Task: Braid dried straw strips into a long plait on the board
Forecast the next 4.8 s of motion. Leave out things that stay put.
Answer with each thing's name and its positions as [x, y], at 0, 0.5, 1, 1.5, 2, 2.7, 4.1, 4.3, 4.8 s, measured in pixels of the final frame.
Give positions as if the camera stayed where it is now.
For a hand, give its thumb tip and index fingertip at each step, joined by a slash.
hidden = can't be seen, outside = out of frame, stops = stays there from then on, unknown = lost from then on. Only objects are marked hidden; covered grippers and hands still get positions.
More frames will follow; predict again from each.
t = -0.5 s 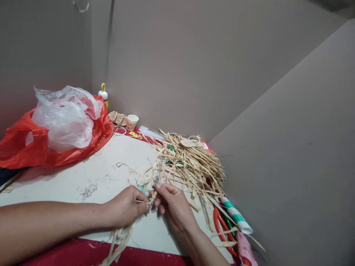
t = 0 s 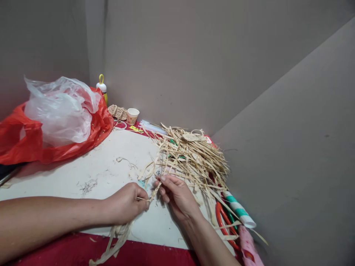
braided straw plait with loose ends: [155, 193] [159, 196] [162, 195] [170, 194] [175, 194] [176, 191] [170, 187] [160, 169] [154, 160]
left hand: [149, 206]/[143, 213] [149, 212]/[139, 215] [149, 212]/[140, 218] [146, 214]/[138, 217] [148, 215]/[137, 217] [149, 212]/[145, 219] [153, 204]/[150, 213] [154, 190]/[151, 200] [152, 178]/[149, 188]
right hand: [162, 177]/[158, 181] [170, 175]/[168, 178] [178, 175]/[179, 176] [193, 175]/[193, 172] [199, 173]/[197, 172] [202, 170]/[200, 169] [224, 153]/[225, 158] [216, 142]/[217, 149] [179, 138]/[180, 140]

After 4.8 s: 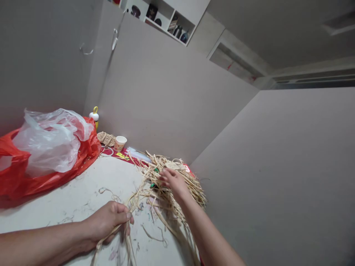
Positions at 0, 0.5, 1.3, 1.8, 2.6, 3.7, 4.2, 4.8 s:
braided straw plait with loose ends: [139, 192] [139, 193] [136, 201] [136, 201] [139, 201] [133, 213] [134, 209] [131, 211]
left hand: [136, 213]/[132, 225] [135, 212]/[134, 221] [135, 210]/[133, 217] [134, 212]/[128, 223] [135, 215]/[134, 224] [132, 204]/[133, 214] [129, 208]/[126, 218] [122, 208]/[123, 213]
right hand: [162, 170]/[163, 171] [151, 195]/[150, 201] [139, 198]/[139, 206] [135, 214]/[130, 222] [157, 189]/[157, 192] [140, 218]/[132, 213] [145, 221]/[148, 230] [137, 206]/[141, 216]

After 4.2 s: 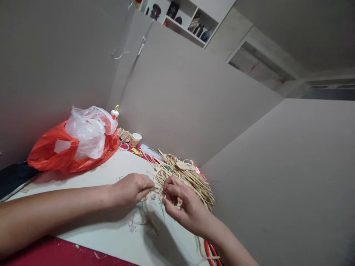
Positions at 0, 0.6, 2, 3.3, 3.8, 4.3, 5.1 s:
braided straw plait with loose ends: [157, 192] [152, 195] [162, 217] [152, 198] [157, 197] [153, 199] [154, 199]
left hand: [152, 191]/[149, 199] [144, 191]/[145, 196] [156, 203]/[152, 212] [154, 188]/[148, 199] [155, 182]/[151, 190] [157, 193]/[150, 202] [154, 197]/[153, 200]
right hand: [167, 201]/[170, 207] [159, 190]/[162, 199] [168, 189]/[166, 200] [154, 195]/[149, 190] [163, 200]/[160, 199] [158, 198]/[154, 193] [159, 202]/[164, 197]

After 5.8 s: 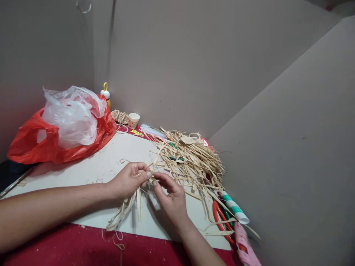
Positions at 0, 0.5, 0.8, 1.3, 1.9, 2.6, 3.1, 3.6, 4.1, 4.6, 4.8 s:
braided straw plait with loose ends: [150, 180] [157, 179] [159, 180] [157, 159] [151, 148] stops
left hand: [154, 174]/[151, 177] [155, 179]/[158, 180] [153, 185]/[161, 172] [154, 161]/[152, 166] [151, 146]/[152, 147] stops
right hand: [156, 182]/[153, 176] [165, 176]/[163, 175] [169, 173]/[171, 175] [162, 145]/[165, 149] [150, 135]/[152, 133] [154, 140]/[154, 144] [151, 150]/[152, 152] stops

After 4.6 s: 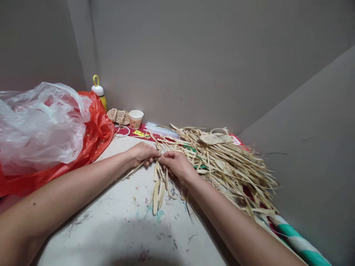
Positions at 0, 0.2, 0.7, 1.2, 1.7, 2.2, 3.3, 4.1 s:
left hand: [159, 155]/[158, 157] [158, 157]/[158, 157] [159, 157]/[158, 158] [158, 159]/[162, 163] [155, 154]/[156, 156] [159, 157]/[159, 161] [160, 157]/[157, 160] [158, 156]/[149, 152]
right hand: [157, 159]/[163, 161] [157, 159]/[163, 163] [157, 156]/[163, 159] [158, 156]/[164, 158] [160, 158]/[165, 158] [160, 160]/[166, 160] [160, 159]/[160, 163] [179, 159]/[183, 166]

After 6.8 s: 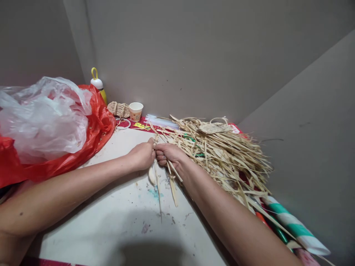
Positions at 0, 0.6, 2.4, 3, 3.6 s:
left hand: [153, 154]/[154, 145] [157, 147]/[155, 152] stops
right hand: [152, 147]/[160, 149] [155, 150]/[157, 150] [154, 158]/[155, 165] [167, 145]/[170, 155] [156, 143]/[160, 151]

